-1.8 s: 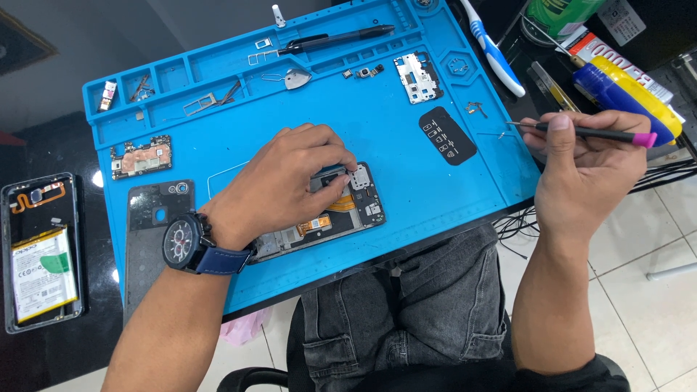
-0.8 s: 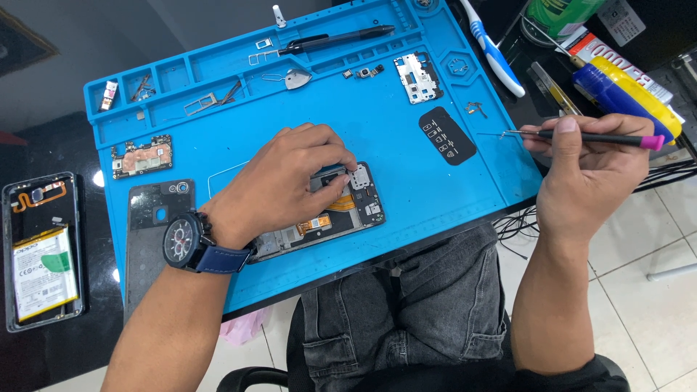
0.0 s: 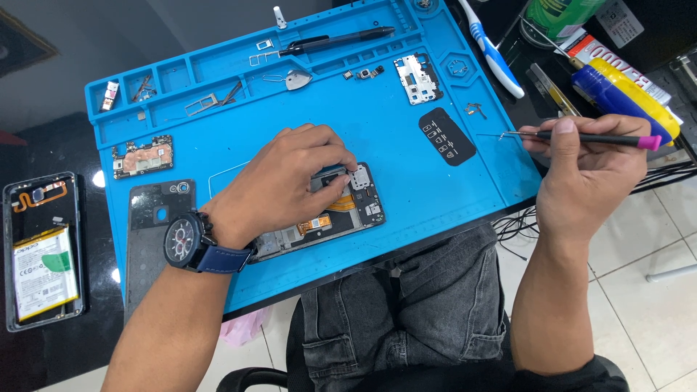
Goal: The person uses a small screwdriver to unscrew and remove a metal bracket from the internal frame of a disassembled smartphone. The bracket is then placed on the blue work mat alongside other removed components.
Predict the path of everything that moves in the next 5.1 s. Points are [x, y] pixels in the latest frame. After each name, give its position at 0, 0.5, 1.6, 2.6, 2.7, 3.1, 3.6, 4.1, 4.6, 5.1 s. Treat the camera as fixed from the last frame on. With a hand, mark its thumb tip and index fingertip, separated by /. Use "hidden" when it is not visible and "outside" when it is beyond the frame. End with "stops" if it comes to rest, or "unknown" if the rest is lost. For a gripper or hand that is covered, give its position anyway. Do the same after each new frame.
right hand: [568, 115]/[588, 124] [568, 115]/[588, 123] [563, 124]/[586, 132] [571, 112]/[592, 122] [573, 111]/[592, 122] [577, 115]/[592, 127] [582, 113]/[600, 122] stops

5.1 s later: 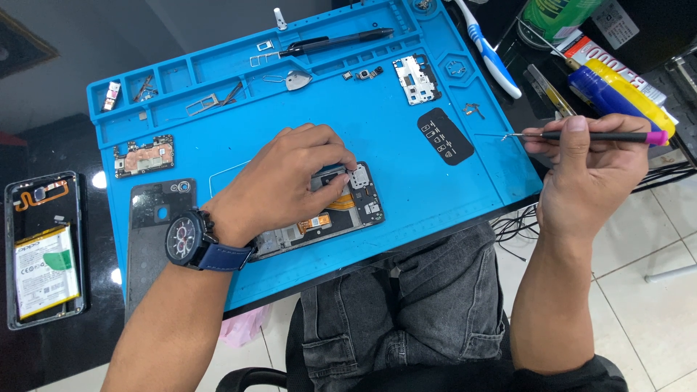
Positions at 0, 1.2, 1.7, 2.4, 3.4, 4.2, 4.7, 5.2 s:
right hand: [578, 112]/[594, 126] [590, 116]/[605, 129] [568, 113]/[591, 126] [552, 120]/[592, 128] [552, 122]/[590, 130] [552, 124]/[591, 129] [566, 114]/[593, 126] [558, 116]/[597, 123]

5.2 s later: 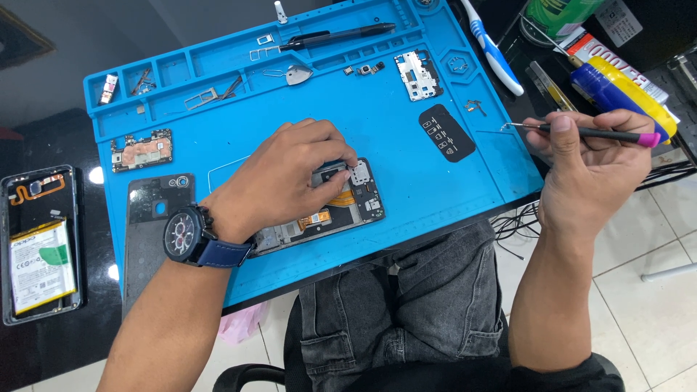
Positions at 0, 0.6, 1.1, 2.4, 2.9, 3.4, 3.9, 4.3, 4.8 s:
black precision screwdriver with pink cap: [594, 132] [589, 136] [594, 130] [590, 133] [592, 129] [584, 134] [576, 137] [577, 146] [570, 146]
right hand: [561, 113]/[600, 121] [556, 116]/[596, 120] [563, 112]/[602, 123] [556, 123]/[596, 125] [560, 115]/[599, 122] [550, 123]/[590, 126] [538, 129]/[579, 128] [542, 137]/[580, 138] [535, 140]/[570, 140]

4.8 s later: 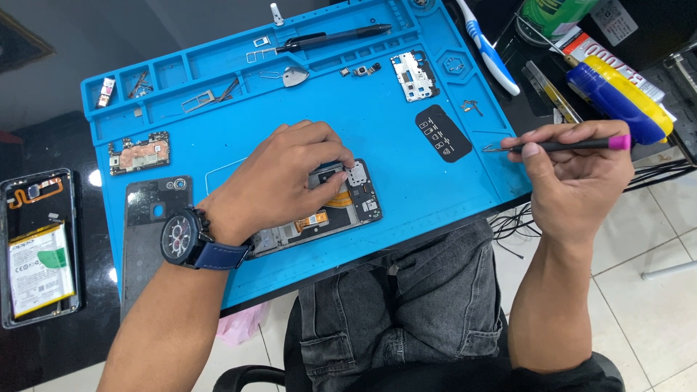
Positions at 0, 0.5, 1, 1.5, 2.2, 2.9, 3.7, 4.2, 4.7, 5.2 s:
black precision screwdriver with pink cap: [566, 146] [582, 142] [583, 142] [585, 143] [586, 142] [605, 137] [602, 143] [558, 145] [602, 144] [614, 146]
right hand: [531, 139]/[566, 140] [545, 129]/[583, 136] [548, 127]/[586, 136] [550, 128]/[588, 137] [553, 126]/[587, 136] [572, 119]/[608, 131] [567, 125]/[606, 137] [523, 130]/[564, 138] [565, 125]/[605, 136] [584, 127]/[622, 143]

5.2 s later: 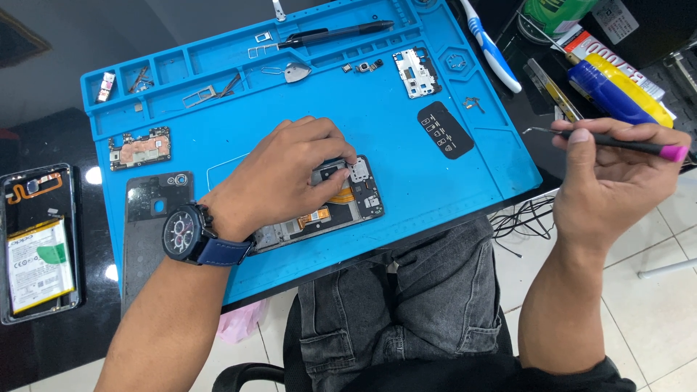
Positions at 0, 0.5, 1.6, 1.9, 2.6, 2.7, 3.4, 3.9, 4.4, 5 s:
black precision screwdriver with pink cap: [615, 143] [569, 144] [623, 143] [580, 145] [589, 146] [573, 146] [490, 134] [590, 146] [594, 151] [578, 149]
left hand: [350, 174]/[355, 165] [351, 174]/[356, 166] [349, 174]/[356, 165] [350, 174]/[355, 165] [351, 174]/[356, 166] [350, 175]/[355, 165] [362, 182]/[362, 148] [359, 180]/[358, 156] stops
right hand: [585, 123]/[623, 139] [532, 129]/[575, 137] [589, 120]/[626, 137] [541, 129]/[583, 138] [551, 127]/[594, 138] [533, 130]/[576, 138] [448, 127]/[491, 122] [556, 126]/[598, 140] [559, 131]/[602, 144] [542, 133]/[583, 140]

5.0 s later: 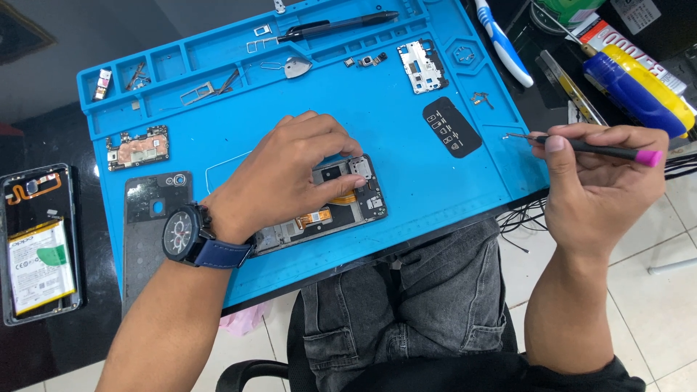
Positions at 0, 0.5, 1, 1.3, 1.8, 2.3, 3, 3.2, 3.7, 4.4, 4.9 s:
black precision screwdriver with pink cap: [594, 148] [602, 147] [616, 144] [586, 149] [586, 151] [611, 151] [569, 131] [594, 141] [601, 144] [618, 158] [598, 158]
right hand: [555, 131]/[600, 139] [561, 128]/[608, 136] [576, 121]/[625, 137] [547, 133]/[589, 139] [547, 135]/[590, 143] [572, 132]/[618, 146] [522, 120]/[595, 121] [559, 132]/[616, 132] [560, 137]/[628, 133] [585, 143]/[639, 149] [571, 146]/[624, 154]

